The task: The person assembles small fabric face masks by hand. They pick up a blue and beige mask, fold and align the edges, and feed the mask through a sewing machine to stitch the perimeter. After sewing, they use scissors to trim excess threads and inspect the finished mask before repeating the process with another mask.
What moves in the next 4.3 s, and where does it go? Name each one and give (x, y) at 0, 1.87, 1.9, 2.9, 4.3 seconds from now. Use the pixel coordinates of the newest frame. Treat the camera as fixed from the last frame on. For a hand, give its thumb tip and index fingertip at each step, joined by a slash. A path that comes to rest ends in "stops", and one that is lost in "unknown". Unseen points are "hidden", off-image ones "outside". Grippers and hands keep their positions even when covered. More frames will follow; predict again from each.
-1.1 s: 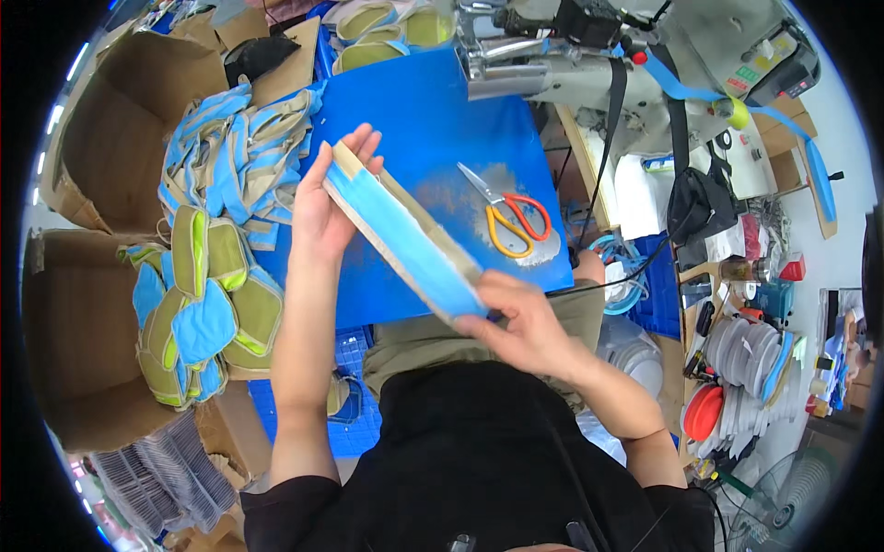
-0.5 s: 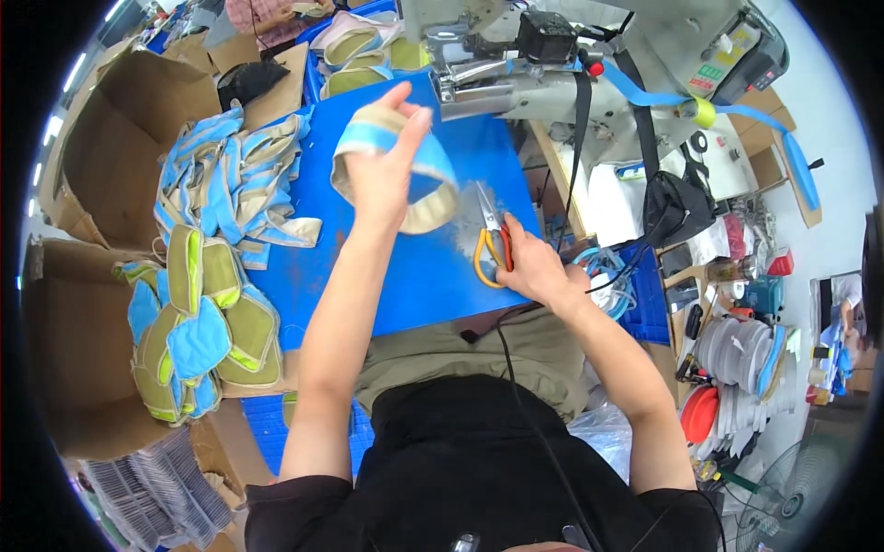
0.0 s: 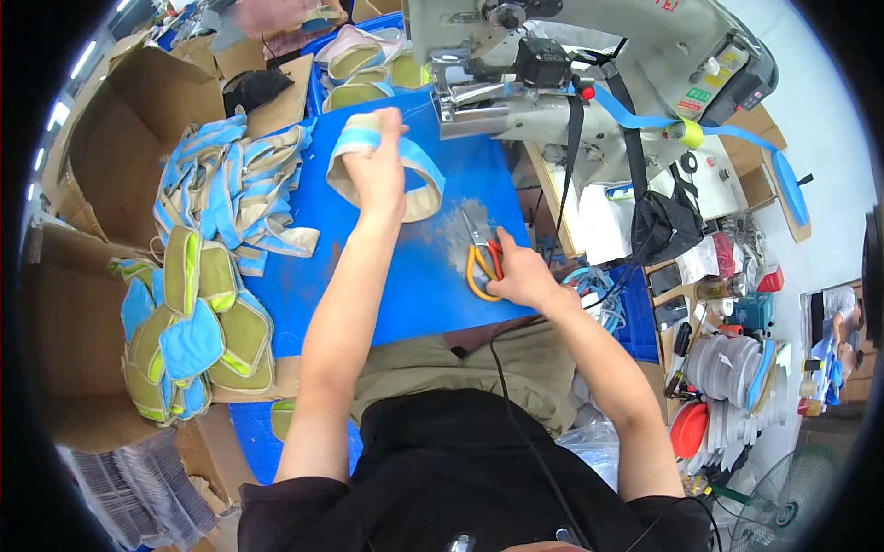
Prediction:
blue and beige fabric loop: (387, 166) (391, 153) (391, 153) (384, 153) (364, 287)
red and yellow handled scissors: (481, 255) (486, 193) (485, 193) (467, 196) (440, 225)
left hand: (401, 115)/(393, 114) (445, 111)/(439, 106) (444, 111)/(439, 107) (441, 111)/(435, 101) (266, 202)/(315, 186)
right hand: (493, 281)/(499, 232) (466, 192)/(466, 158) (469, 189)/(466, 158) (443, 198)/(458, 161) (442, 368)/(448, 360)

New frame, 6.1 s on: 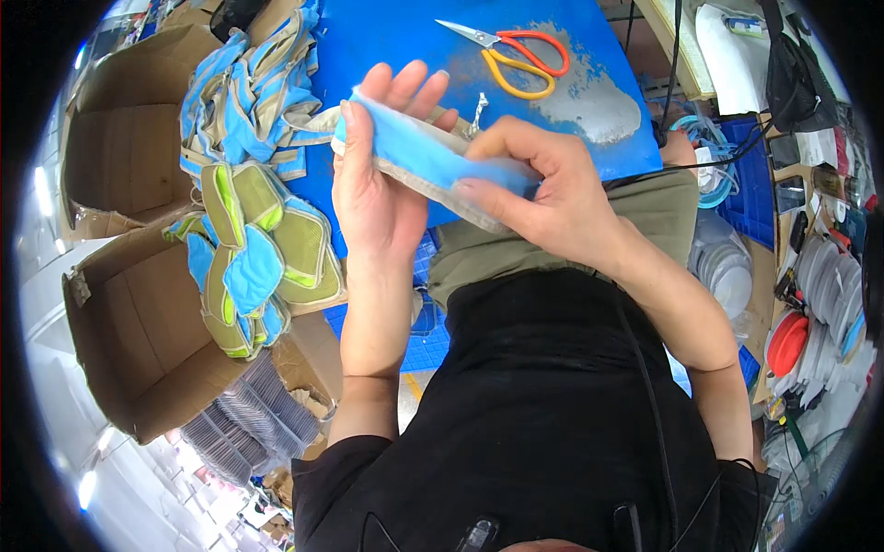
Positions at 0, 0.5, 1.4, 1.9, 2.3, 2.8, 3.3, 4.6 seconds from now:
blue and beige fabric loop: (431, 159) (426, 151) (396, 161) (397, 145) (429, 135) (457, 172) (471, 161) (460, 156)
left hand: (343, 111)/(381, 66) (335, 117)/(372, 66) (289, 130)/(311, 70) (297, 119)/(339, 48) (403, 126)/(408, 88) (456, 188)/(440, 127) (437, 160)/(425, 123) (449, 157)/(437, 136)
right hand: (469, 196)/(473, 169) (474, 167)/(509, 172) (445, 176)/(478, 184) (451, 165)/(458, 157) (474, 146)/(478, 132) (496, 164)/(500, 144) (529, 161)/(525, 104) (495, 151)/(545, 147)

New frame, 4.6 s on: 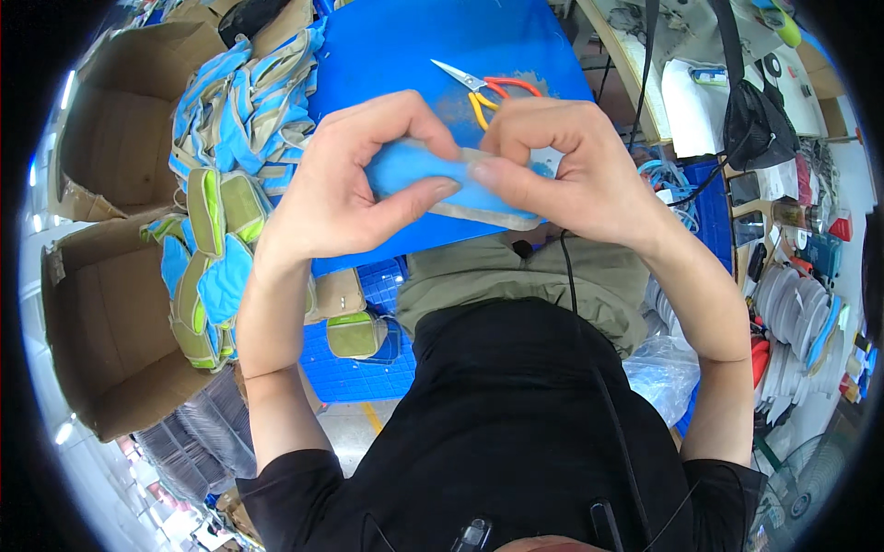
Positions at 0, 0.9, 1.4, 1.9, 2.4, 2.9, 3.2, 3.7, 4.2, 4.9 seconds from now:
blue and beige fabric loop: (453, 184) (457, 202) (440, 224) (494, 290) (388, 241) (386, 271) (357, 261) (348, 186) (413, 172) (420, 181)
olive green fabric panel with blue lining: (206, 211) (206, 211) (206, 211) (206, 211) (206, 211) (222, 206) (184, 178) (290, 126) (391, 91) (429, 122)
left hand: (444, 184)/(436, 165) (438, 179)/(420, 179) (433, 203)/(418, 161) (419, 239)/(450, 190) (356, 189)/(348, 176) (192, 219)/(195, 219) (170, 204)/(169, 198) (273, 149)/(262, 135) (385, 123)/(399, 123) (375, 136)/(360, 140)
right hand: (483, 181)/(522, 181) (477, 200)/(480, 186) (478, 231)/(483, 218) (624, 293)/(601, 237) (431, 209)/(492, 192) (421, 264)/(400, 265) (395, 273)/(385, 273) (381, 153)/(372, 140) (459, 150)/(461, 134) (475, 166)/(490, 154)

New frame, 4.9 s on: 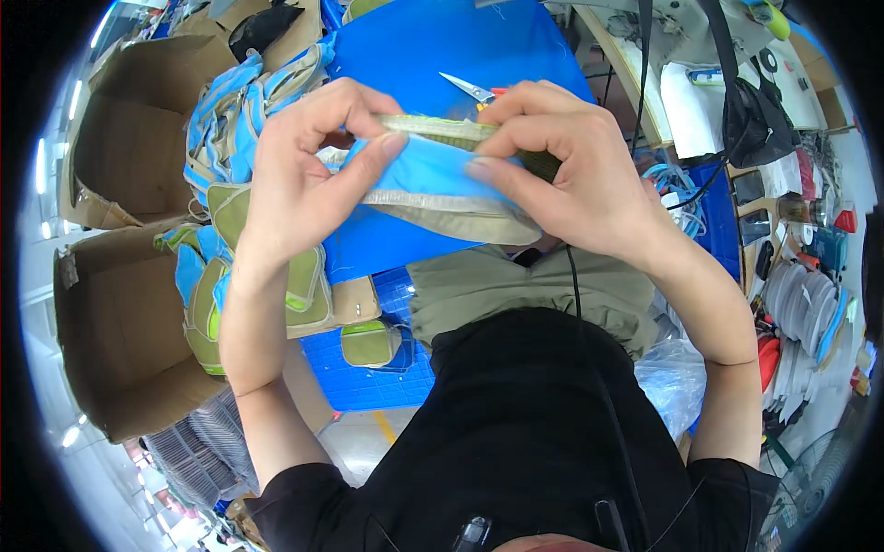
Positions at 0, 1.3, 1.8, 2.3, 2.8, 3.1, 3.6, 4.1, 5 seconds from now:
blue and beige fabric loop: (435, 186) (427, 229) (456, 214) (449, 61) (444, 19) (440, 18) outside outside (484, 42)
olive green fabric panel with blue lining: (442, 132) (403, 158) (458, 109) (537, 106) (510, 56) (491, 57) (500, 50) (479, 35) hidden
left hand: (392, 145)/(378, 150) (384, 206)/(353, 222) (412, 137)/(357, 131) outside outside outside outside (453, 32)/(437, 26) outside
right hand: (486, 171)/(499, 161) (485, 209)/(532, 207) (502, 225)/(479, 196) (489, 38)/(467, 37) outside outside outside/(480, 3) outside (531, 94)/(509, 125)

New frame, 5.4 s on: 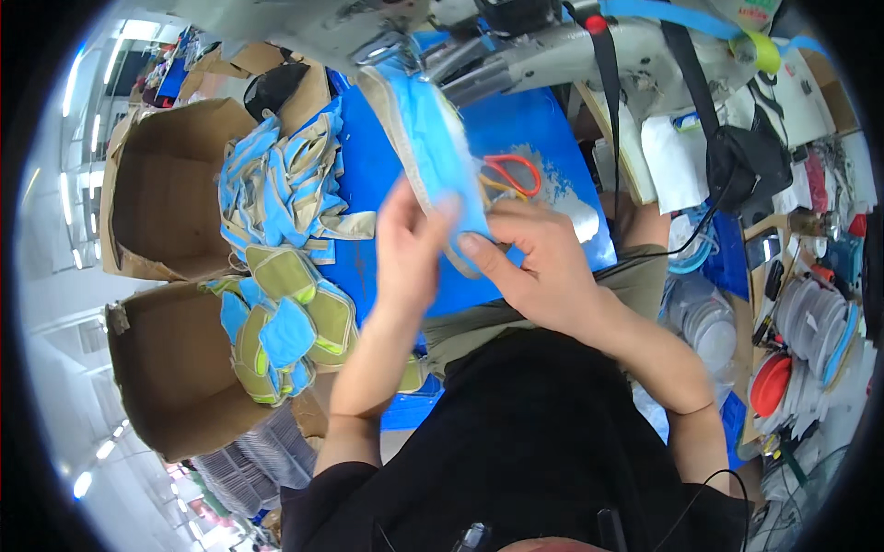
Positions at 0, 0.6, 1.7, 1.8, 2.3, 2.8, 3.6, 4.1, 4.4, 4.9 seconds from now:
blue and beige fabric loop: (431, 159) (447, 183) (444, 178) (447, 181) (448, 179) (425, 186) (429, 142) (409, 145) (417, 145) (425, 138)
olive green fabric panel with blue lining: hidden hidden (458, 118) (458, 118) (455, 117) (451, 116) (437, 105) stops
left hand: (432, 183)/(442, 168) (489, 272)/(491, 233) (433, 187)/(451, 191) (408, 111)/(410, 116) (380, 107)/(364, 90) (399, 133)/(372, 114) (447, 145)/(444, 128) (415, 116)/(406, 97) (429, 124)/(419, 106) (431, 125)/(437, 105)
right hand: (466, 246)/(474, 245) (453, 125)/(484, 172) (496, 239)/(504, 257) (488, 242)/(500, 260) (497, 241)/(512, 266) (458, 177)/(477, 164) (448, 149)/(455, 133) (429, 125)/(440, 104) (426, 132)/(443, 115) (437, 121)/(443, 109)

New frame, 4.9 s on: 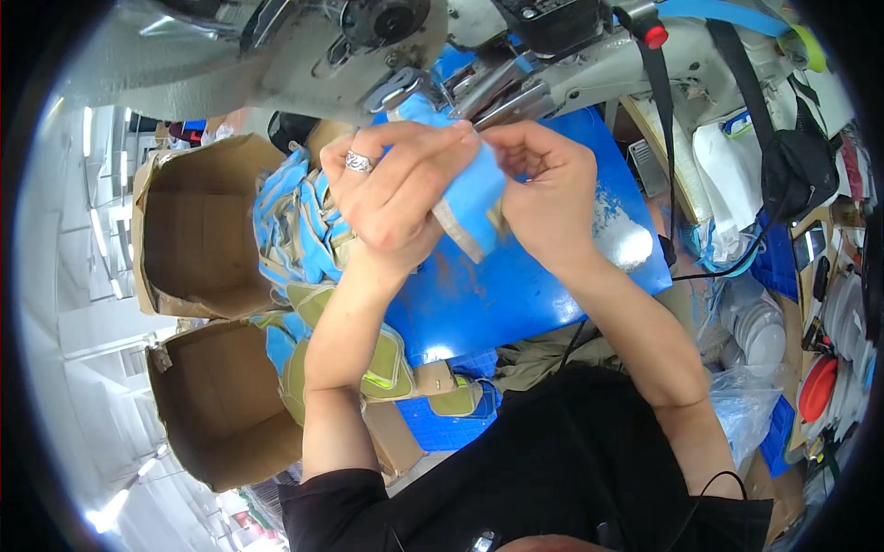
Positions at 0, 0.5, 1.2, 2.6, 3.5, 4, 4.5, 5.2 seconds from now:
blue and beige fabric loop: (463, 182) (446, 190) (474, 188) (459, 212) (427, 186) (415, 183) (455, 189) (448, 163)
olive green fabric panel with blue lining: (467, 141) (463, 143) hidden (494, 169) (472, 162) (474, 174) (484, 147) (477, 132)
left hand: (468, 167)/(471, 146) (445, 157)/(430, 139) (456, 161)/(465, 138) (474, 204)/(471, 152) (436, 161)/(430, 128) (414, 157)/(424, 129) (453, 185)/(463, 134) (425, 171)/(435, 150)
right hand: (474, 159)/(479, 144) (465, 165)/(476, 144) (496, 160)/(486, 145) (487, 186)/(478, 163) (474, 163)/(466, 149) (474, 167)/(468, 155) (481, 163)/(475, 155) (478, 173)/(480, 145)

